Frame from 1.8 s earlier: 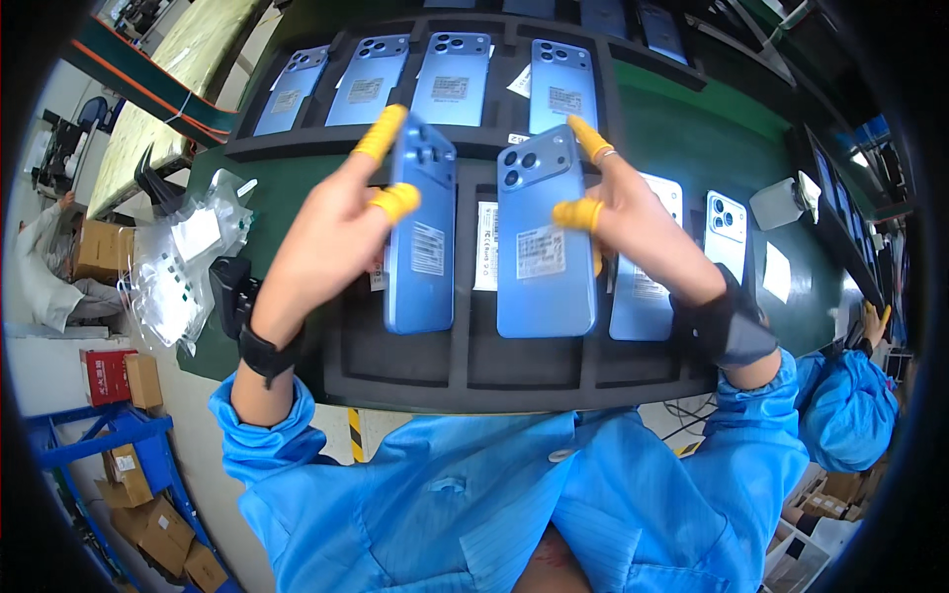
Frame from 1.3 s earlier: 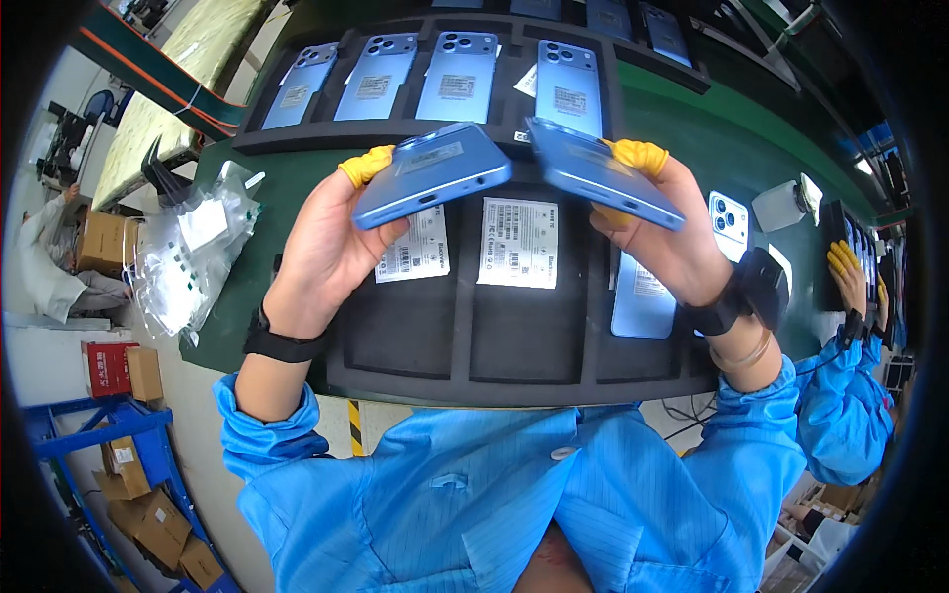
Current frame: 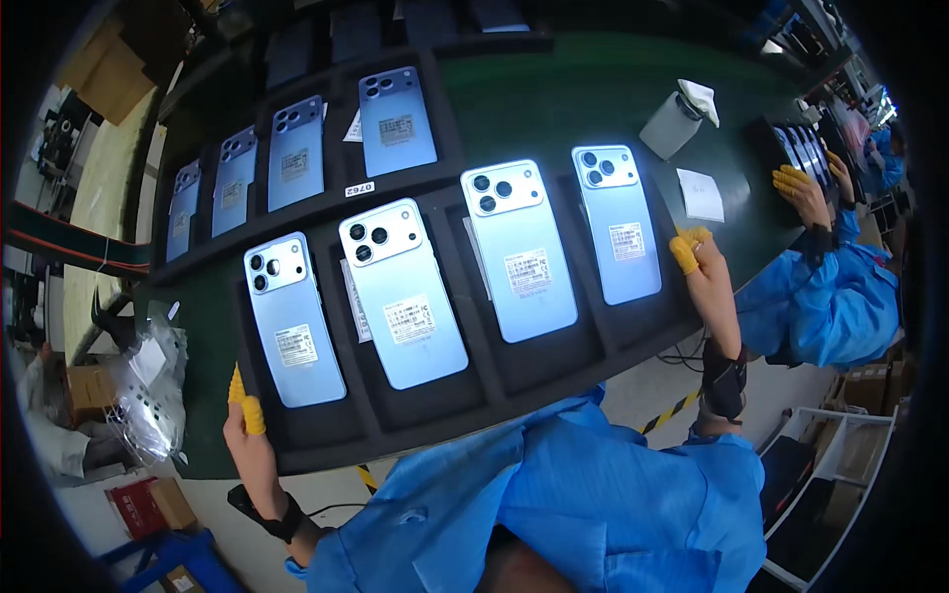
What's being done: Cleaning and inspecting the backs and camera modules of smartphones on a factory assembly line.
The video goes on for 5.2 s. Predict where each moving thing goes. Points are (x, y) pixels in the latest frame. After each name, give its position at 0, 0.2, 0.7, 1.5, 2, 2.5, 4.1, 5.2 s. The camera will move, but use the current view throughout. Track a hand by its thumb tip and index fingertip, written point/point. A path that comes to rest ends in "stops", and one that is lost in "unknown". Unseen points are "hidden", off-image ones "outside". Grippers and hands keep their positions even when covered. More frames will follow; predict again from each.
light blue smartphone: (294, 322) (283, 331) (241, 322) (147, 213) (169, 204) stops
light blue smartphone: (405, 294) (398, 302) (377, 275) (220, 177) (221, 169) stops
black foam phone tray: (467, 289) (459, 292) (450, 267) (274, 160) (264, 148) stops
black foam phone tray: hidden hidden hidden (375, 17) (375, 17) (393, 28) (423, 344) (452, 286)
light blue smartphone: hidden hidden hidden (278, 48) (278, 48) (287, 58) (256, 409) (276, 359)
light blue smartphone: hidden hidden hidden (344, 21) (344, 21) (355, 34) (360, 374) (405, 339)
light blue smartphone: hidden hidden hidden (408, 0) (408, 0) (428, 13) (490, 327) (519, 307)
light blue smartphone: hidden hidden hidden hidden (486, 2) (496, 8) (598, 283) (617, 230)
left hand: (251, 398)/(243, 380) (259, 413)/(233, 382) (239, 408)/(197, 380) (92, 244)/(92, 229) (137, 143)/(137, 146) (262, 83)/(245, 99) (242, 463)/(215, 434) (401, 283)/(384, 257)
right hand: (681, 253)/(682, 252) (678, 261)/(672, 247) (711, 248)/(718, 222) (498, 82)/(501, 45) (511, 17)/(518, 11) (530, 44)/(552, 42) (677, 343)/(694, 274) (475, 249)/(491, 215)

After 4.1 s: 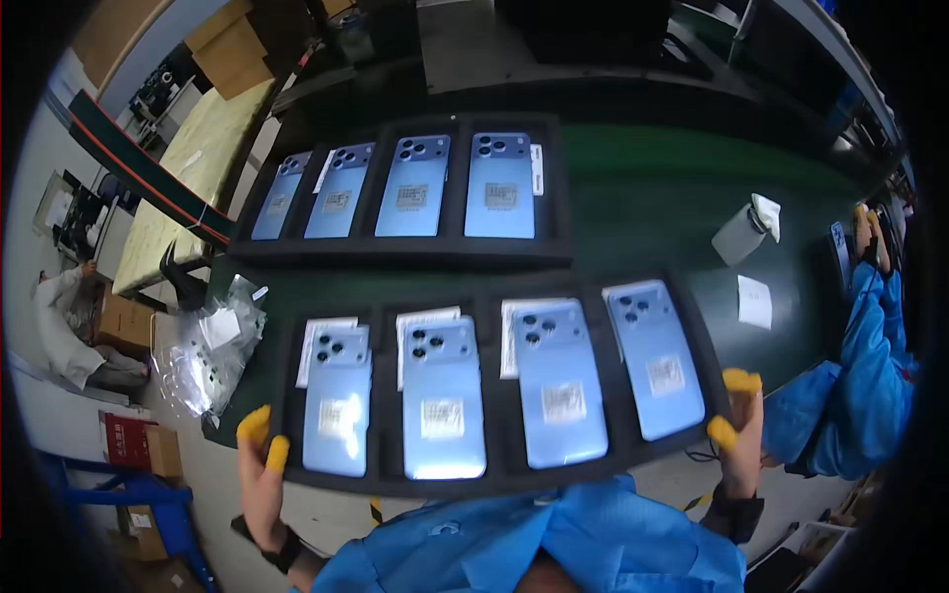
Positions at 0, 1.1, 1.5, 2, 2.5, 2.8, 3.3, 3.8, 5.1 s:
black foam phone tray: (498, 385) (525, 343) stops
light blue smartphone: (337, 400) (393, 363) (393, 363) (399, 378) (366, 377) (356, 367) (369, 322) stops
light blue smartphone: (443, 396) (487, 378) (480, 358) (474, 317) stops
light blue smartphone: (559, 382) (585, 371) (590, 347) (583, 320) stops
light blue smartphone: (655, 360) (678, 321) (678, 321) (690, 345) (673, 343) (668, 329) (664, 303) stops
left hand: (283, 444)/(266, 411) (487, 330)/(477, 304) (461, 314)/(464, 277) (362, 304)/(369, 279) (344, 318)/(344, 303) (337, 303)/(335, 283) (542, 392)/(542, 356) (562, 384)/(564, 377) (643, 405)/(647, 392)
right hand: (707, 427)/(733, 369) (557, 316)/(576, 290) (580, 310)/(576, 270) (618, 296)/(621, 262) (643, 300)/(646, 273) (652, 282)/(647, 255) (608, 355)/(592, 322) (595, 392)/(580, 355) (684, 323)/(682, 307)

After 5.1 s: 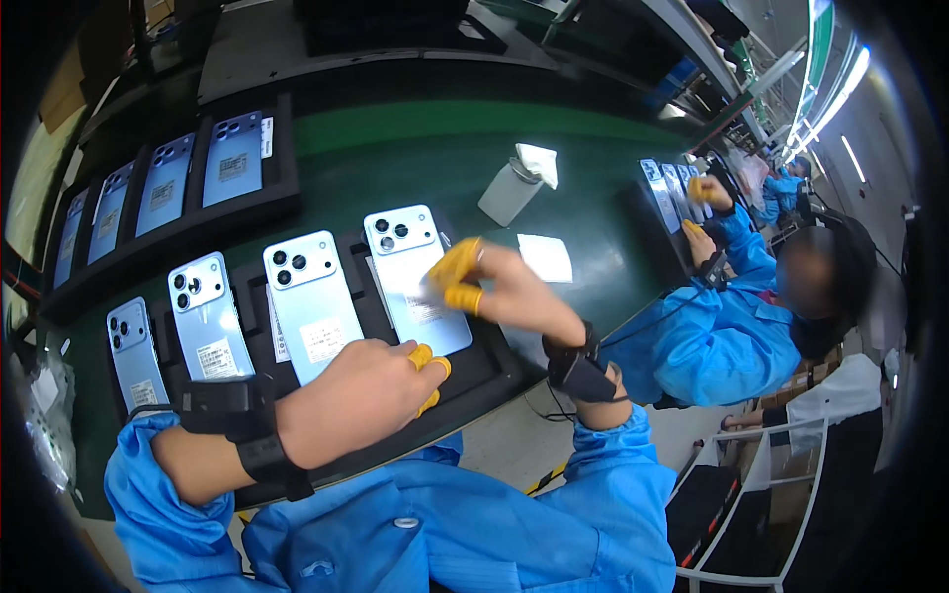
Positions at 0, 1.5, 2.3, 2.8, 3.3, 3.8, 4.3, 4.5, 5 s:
clear protective film: (426, 289) (174, 177) (132, 364) (65, 324) hidden hidden hidden hidden hidden
white cleaning wipe: (537, 162) (537, 162) (537, 162) (537, 162) (537, 162) (537, 162) (531, 150) (541, 177) (480, 233)
left hand: (420, 396)/(420, 380) (210, 457)/(180, 415) (155, 455)/(131, 447) (112, 426)/(58, 378) unknown
right hand: (451, 296)/(445, 279) (196, 169)/(204, 144) (172, 418)/(156, 401) (97, 319)/(81, 293) (262, 311)/(208, 263) (555, 182)/(557, 147) (546, 170)/(550, 156) (566, 187)/(556, 168) (496, 232)/(489, 208)

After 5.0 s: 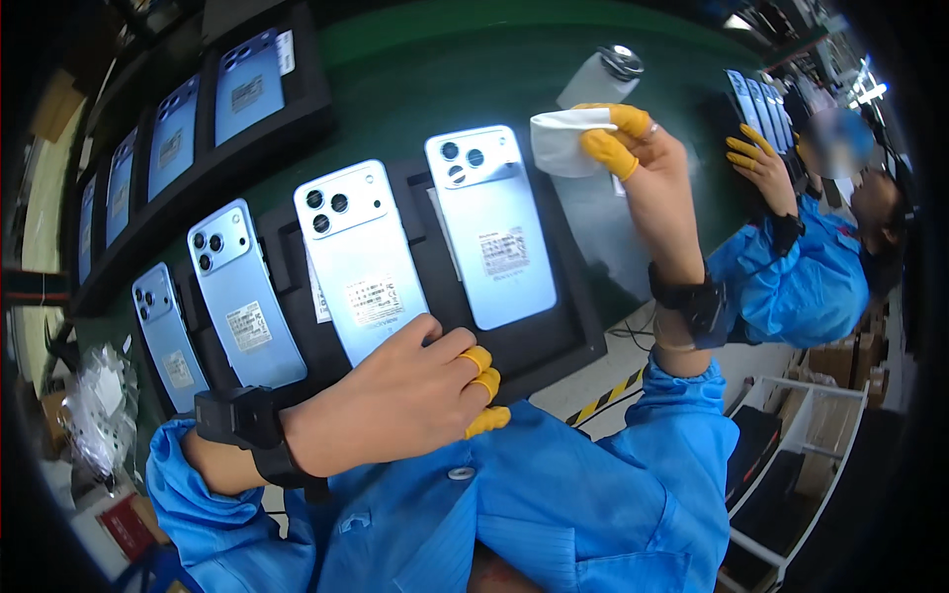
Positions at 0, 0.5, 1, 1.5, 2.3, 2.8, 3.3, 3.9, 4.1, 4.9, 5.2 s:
white cleaning wipe: (568, 141) (497, 129) (492, 110) (452, 133) (494, 133) (475, 151) (488, 186) (507, 107) (446, 155) (476, 99) (462, 200)
left hand: (473, 426)/(470, 388) (478, 350)/(466, 334) (488, 364)/(466, 348) (488, 361)/(465, 342) (485, 364)/(467, 340) (484, 365)/(468, 339) (484, 361)/(469, 333) (487, 357)/(472, 331) (485, 352)/(477, 333) (461, 370)/(482, 321) (470, 380)/(470, 351)
right hand: (588, 141)/(576, 110) (519, 147)/(511, 125) (525, 143)/(521, 116) (491, 158)/(489, 147) (524, 146)/(513, 134) (509, 176)/(509, 169) (507, 226)/(507, 205) (534, 126)/(529, 108) (476, 186)/(475, 178) (515, 110)/(498, 80) (505, 221)/(495, 213)

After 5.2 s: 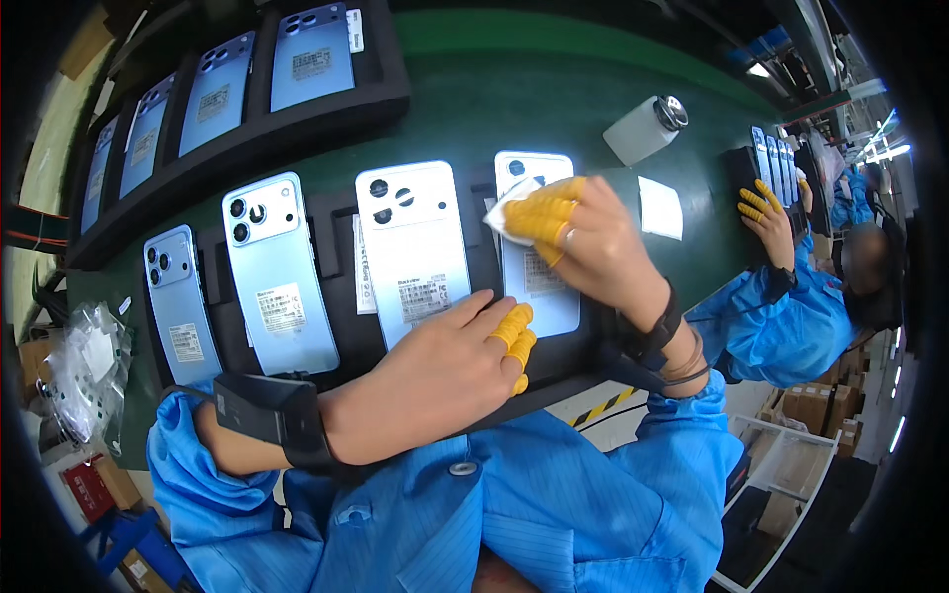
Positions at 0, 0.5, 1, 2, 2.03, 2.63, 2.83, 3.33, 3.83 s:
white cleaning wipe: (513, 212) (517, 161) (453, 224) (423, 198) (435, 199) (464, 206) (441, 171) (401, 180) (402, 176)
left hand: (495, 383)/(499, 355) (485, 387)/(482, 363) (424, 381)/(424, 356) (425, 379)/(425, 355) (425, 380)/(424, 355) (420, 371)/(427, 350) stops
right hand: (544, 238)/(538, 229) (544, 169)/(530, 143) (489, 238)/(479, 228) (455, 225)/(441, 215) (466, 227)/(455, 219) (488, 219)/(472, 207) (483, 202)/(477, 193) (440, 210)/(430, 199) (432, 196)/(418, 186)

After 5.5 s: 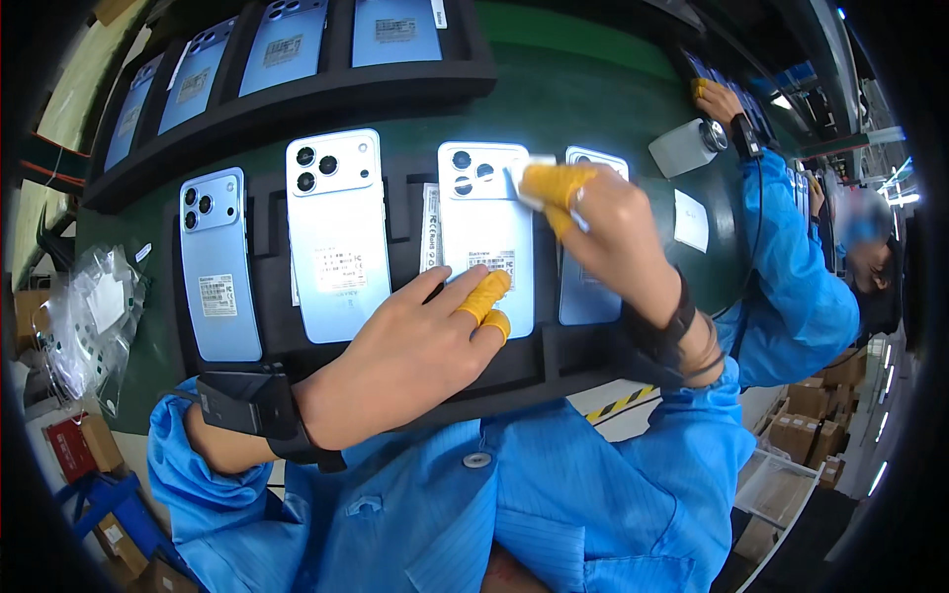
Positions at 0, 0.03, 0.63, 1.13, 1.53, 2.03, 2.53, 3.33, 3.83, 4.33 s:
white cleaning wipe: (534, 178) (533, 198) (457, 173) (537, 132) (535, 119) (453, 181) (463, 197) (527, 153) (514, 183) (518, 205)
right hand: (558, 213)/(561, 208) (562, 231)/(566, 227) (498, 212)/(502, 206) (569, 149)/(559, 122) (565, 130)/(549, 105) (507, 223)/(515, 220) (509, 210)/(507, 207) (560, 163)/(540, 154) (550, 203)/(540, 193) (559, 229)/(536, 216)

